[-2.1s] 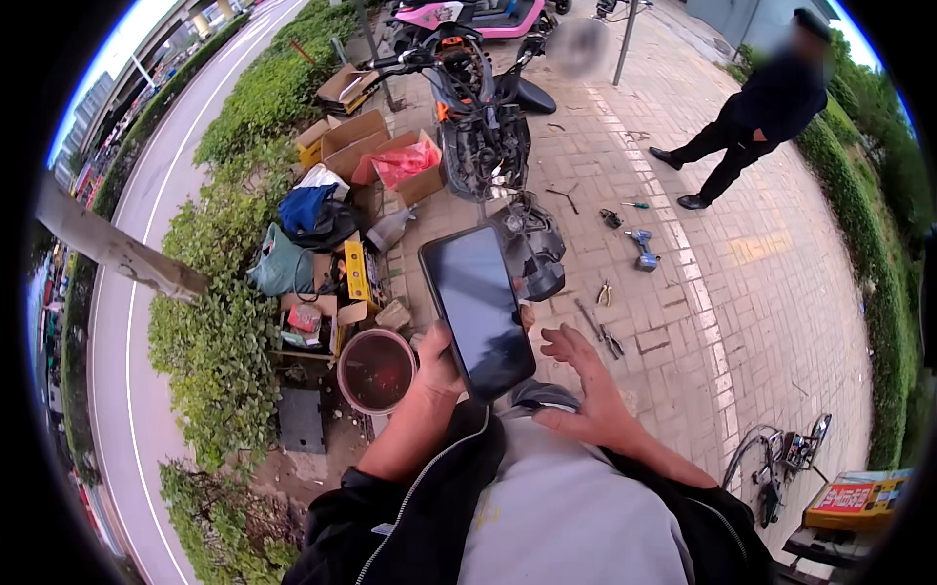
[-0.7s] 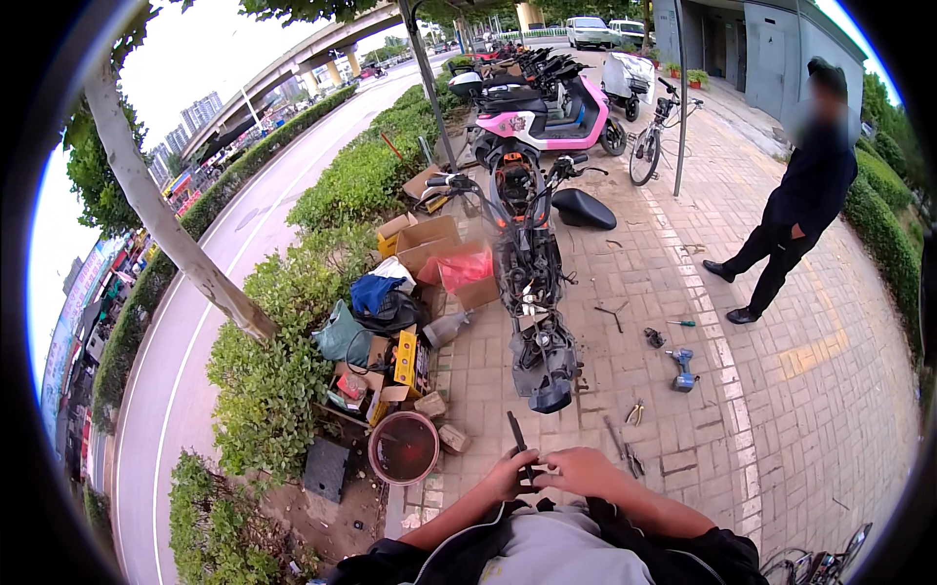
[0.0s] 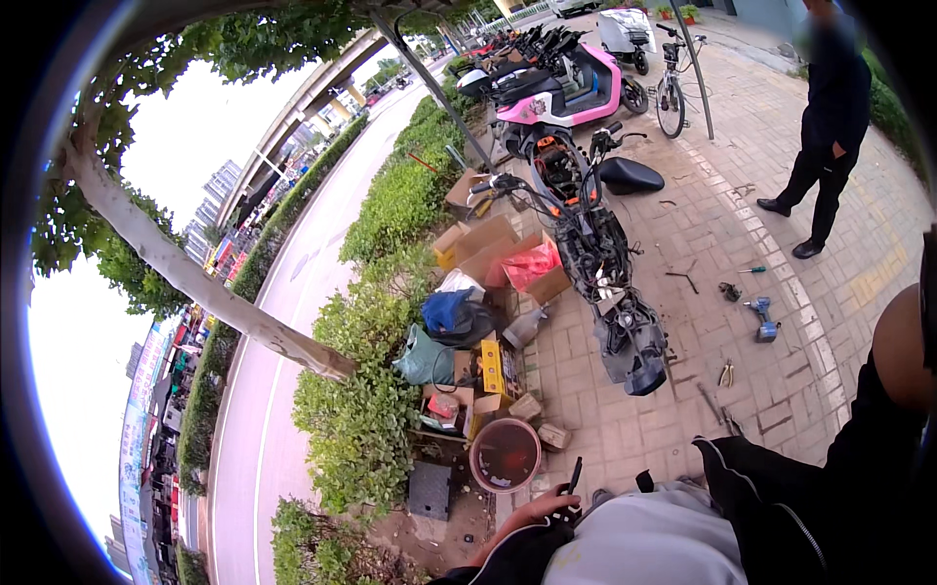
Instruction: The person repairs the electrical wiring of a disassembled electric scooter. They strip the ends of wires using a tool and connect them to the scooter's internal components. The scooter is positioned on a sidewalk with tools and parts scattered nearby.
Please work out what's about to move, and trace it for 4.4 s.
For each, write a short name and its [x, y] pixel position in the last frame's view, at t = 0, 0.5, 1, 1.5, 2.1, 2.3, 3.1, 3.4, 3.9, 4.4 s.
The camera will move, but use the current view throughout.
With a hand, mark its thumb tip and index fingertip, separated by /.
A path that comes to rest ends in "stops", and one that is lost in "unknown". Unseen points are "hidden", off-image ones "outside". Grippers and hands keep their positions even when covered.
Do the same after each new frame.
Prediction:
black smartphone: [572, 483] [576, 469] [576, 430] [568, 499] [560, 512] [551, 508] hidden hidden hidden hidden
scooter wire bundle with white connectors: [612, 297] [612, 297] [612, 297] [612, 297] [612, 297] [612, 297] [612, 297] [612, 297] [628, 278] [599, 271]
left hand: [579, 498]/[573, 490] [582, 491]/[574, 471] [589, 453]/[571, 416] [561, 512]/[553, 523] [553, 528]/[564, 515] [544, 518]/[548, 518] [533, 334]/[547, 343] [545, 262]/[555, 267] [599, 221]/[600, 224] [579, 226]/[583, 227]
right hand: [703, 48]/[638, 18] [685, 78]/[609, 36] [873, 225]/[832, 108] [660, 462]/[660, 459] [648, 458]/[653, 458] [633, 454]/[638, 452] [579, 265]/[570, 253] [609, 263]/[615, 262] [608, 226]/[614, 224] [584, 229]/[584, 222]

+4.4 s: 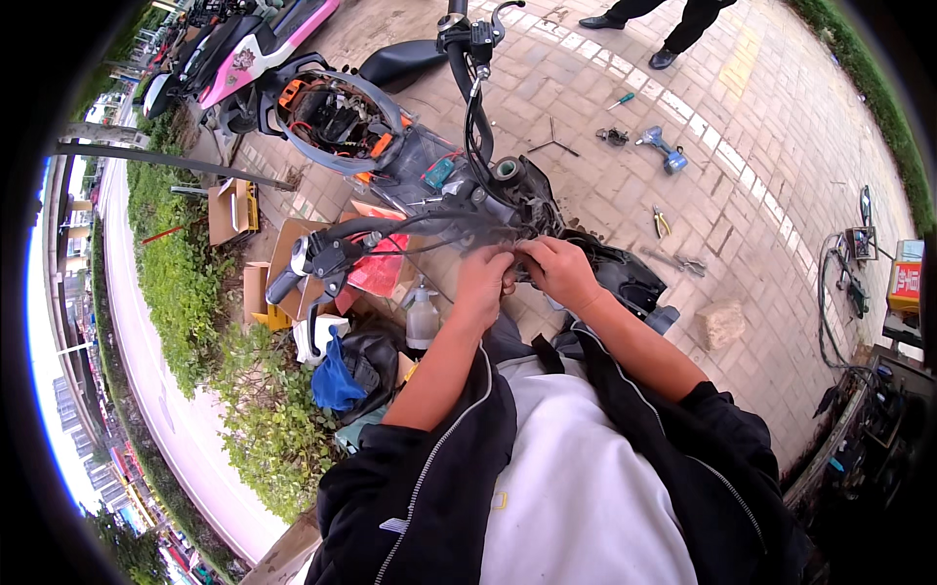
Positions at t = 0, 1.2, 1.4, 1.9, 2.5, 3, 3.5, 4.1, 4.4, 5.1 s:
roll of black electrical tape: [507, 171] [507, 171] [507, 171] [507, 171] [507, 171] [507, 171] [515, 166] [543, 239] [533, 255] [526, 251]
scooter wire bundle with white connectors: [520, 256] [532, 254] [530, 246] [521, 253] [519, 248] [533, 254] [539, 252] [538, 257] [543, 239] [536, 243]
left hand: [512, 255]/[516, 250] [508, 258]/[517, 250] [505, 254]/[514, 246] [500, 261]/[503, 255] [487, 229]/[496, 240] [501, 245]/[505, 246] [492, 240]/[498, 256] [515, 258]/[510, 240] [532, 270]/[522, 245] [508, 259]/[509, 249]
right hand: [528, 258]/[523, 249] [516, 263]/[513, 253] [528, 241]/[513, 243] [512, 237]/[495, 241] [514, 234]/[513, 224] [513, 212]/[513, 219] [522, 187]/[524, 167] [561, 223]/[545, 218] [546, 234]/[530, 235] [525, 275]/[532, 253]

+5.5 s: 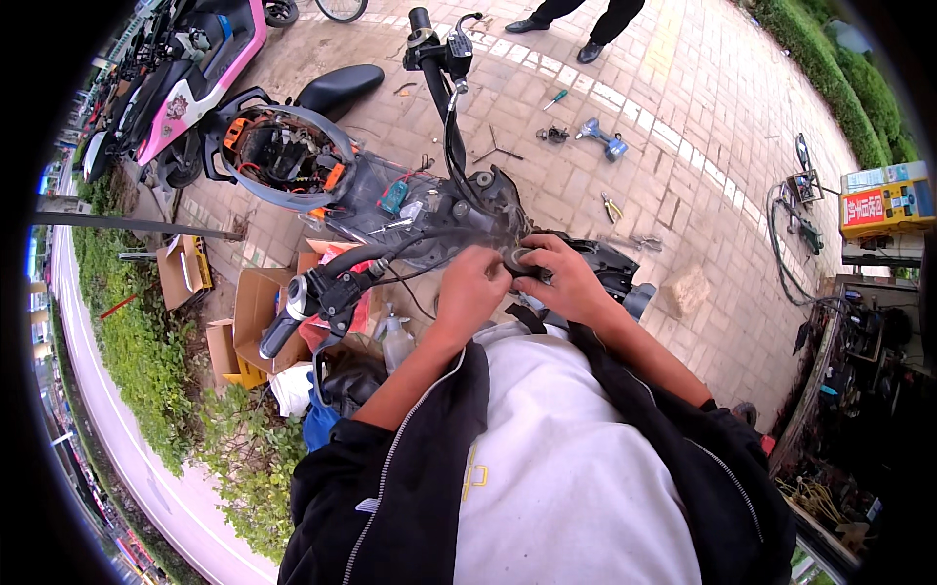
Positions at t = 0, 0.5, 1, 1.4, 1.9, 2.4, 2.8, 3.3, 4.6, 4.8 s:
roll of black electrical tape: [523, 260] [518, 257] [514, 263] [517, 247] [518, 252] [510, 261] [509, 263] [510, 257] [490, 285] [479, 291]
left hand: [500, 267]/[499, 261] [500, 268]/[498, 261] [495, 265]/[499, 263] [501, 260]/[501, 257] [500, 262]/[502, 258] [496, 268]/[494, 262] [493, 266]/[491, 265] [490, 269]/[487, 266] [453, 276]/[457, 279] [455, 285]/[455, 287]
right hand: [521, 286]/[525, 264] [520, 283]/[520, 262] [523, 277]/[518, 266] [520, 274]/[524, 252] [521, 281]/[523, 259] [520, 271]/[514, 261] [513, 268]/[511, 255] [513, 280]/[514, 257] [495, 268]/[491, 275] [486, 274]/[481, 283]

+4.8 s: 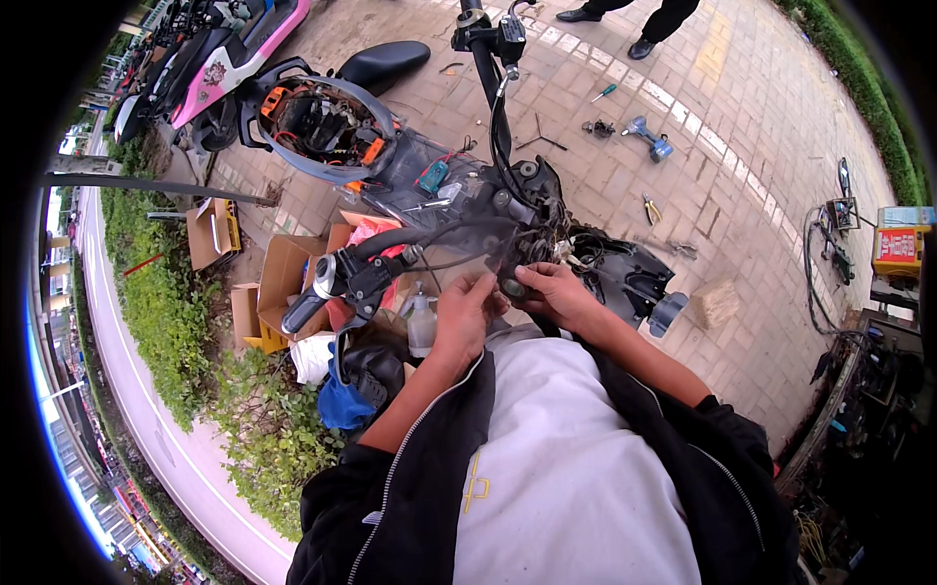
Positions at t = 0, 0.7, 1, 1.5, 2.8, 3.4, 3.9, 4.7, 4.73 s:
roll of black electrical tape: [512, 285] [515, 280] [517, 279] [521, 273] [533, 263] [528, 244] [501, 256] [546, 278] [545, 273]
scooter wire bundle with white connectors: [539, 247] [539, 246] [540, 245] [540, 244] [514, 273] [542, 269] [541, 270] [547, 254] [546, 250]
left hand: [488, 276]/[488, 277] [499, 278]/[502, 267] [500, 279]/[505, 266] [501, 285]/[503, 265] [514, 285]/[512, 275] [532, 291]/[533, 277] [534, 282]/[537, 272] [523, 288]/[519, 281] [523, 290]/[519, 283]
right hand: [521, 267]/[515, 276] [526, 267]/[520, 269] [528, 267]/[521, 270] [529, 268]/[521, 268] [555, 254]/[523, 257] [538, 235]/[522, 247] [528, 254]/[518, 251] [559, 267]/[546, 271] [561, 261]/[546, 268]

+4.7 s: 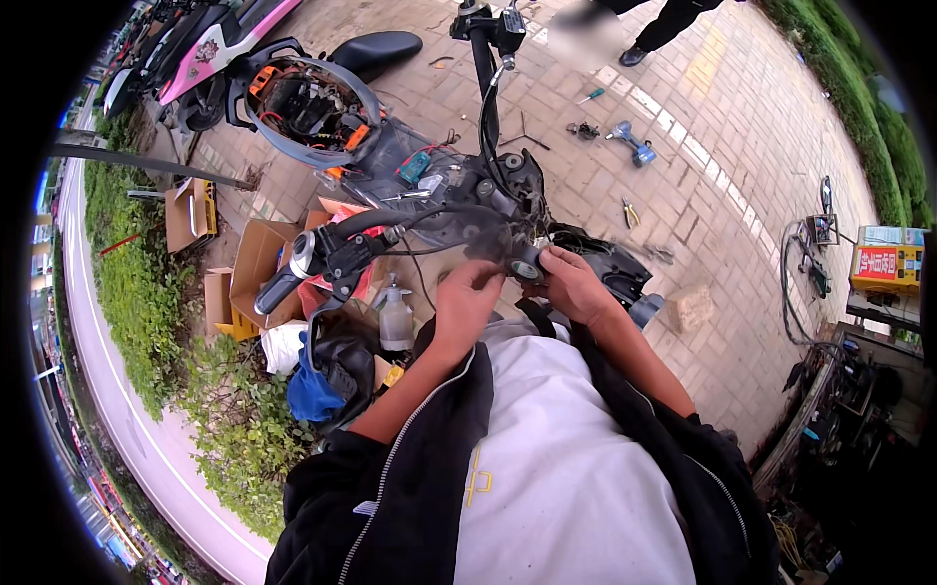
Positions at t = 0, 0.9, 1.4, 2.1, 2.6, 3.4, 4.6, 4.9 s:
roll of black electrical tape: [526, 265] [513, 281] [521, 265] [503, 287] [521, 275] [500, 288] [544, 291] [546, 281]
scooter wire bundle with white connectors: [527, 241] [528, 244] [528, 241] [527, 246] [530, 242] [531, 243] [537, 262] [540, 253]
left hand: [502, 281]/[499, 273] [492, 273]/[490, 266] [495, 285]/[496, 272] [486, 283]/[487, 274] [489, 293]/[495, 282] [489, 281]/[489, 270] [529, 266]/[525, 273] [536, 260]/[531, 267]
right hand: [542, 254]/[527, 259] [526, 260]/[516, 270] [537, 243]/[524, 250] [513, 269]/[502, 280] [526, 255]/[519, 264] [514, 264]/[504, 269] [541, 288]/[547, 286] [548, 286]/[552, 285]

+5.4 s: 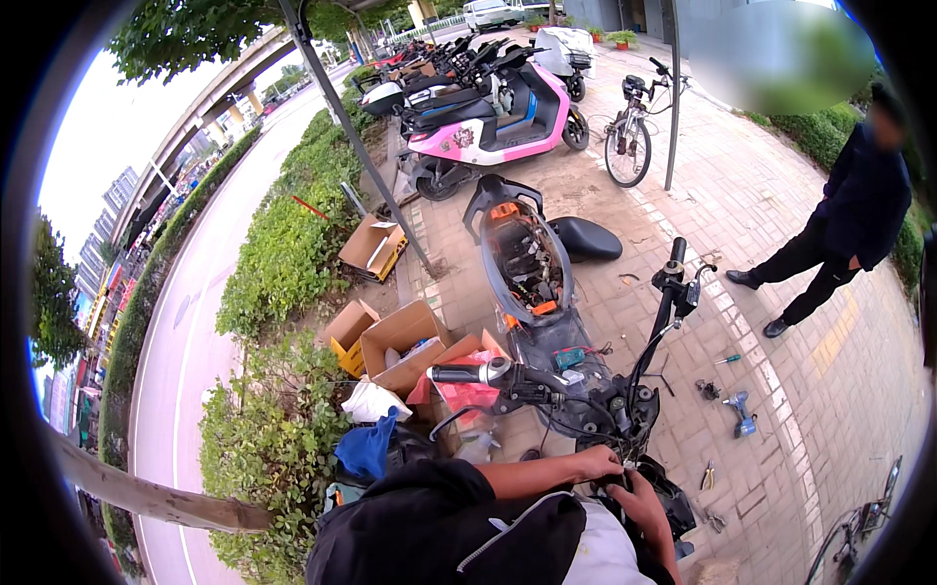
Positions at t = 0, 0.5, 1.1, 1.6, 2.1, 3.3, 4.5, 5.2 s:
roll of black electrical tape: [618, 484] [594, 499] [552, 408] [538, 398] [524, 388] stops
scooter wire bundle with white connectors: [627, 465] [617, 464] hidden hidden [619, 461] [618, 467] [601, 470] [607, 446]
left hand: [621, 471]/[618, 477] [608, 461]/[608, 468] [601, 448]/[597, 455] [581, 459]/[576, 466] [621, 459]/[615, 467] [608, 480]/[611, 475] [594, 470]/[595, 465] [604, 451]/[606, 437]
right hand: [611, 490]/[617, 476] [581, 506]/[596, 484] [544, 428]/[554, 386] [512, 414]/[510, 377] [620, 421]/[631, 403] [636, 453]/[631, 445] [607, 460]/[604, 459] [612, 448]/[607, 446]

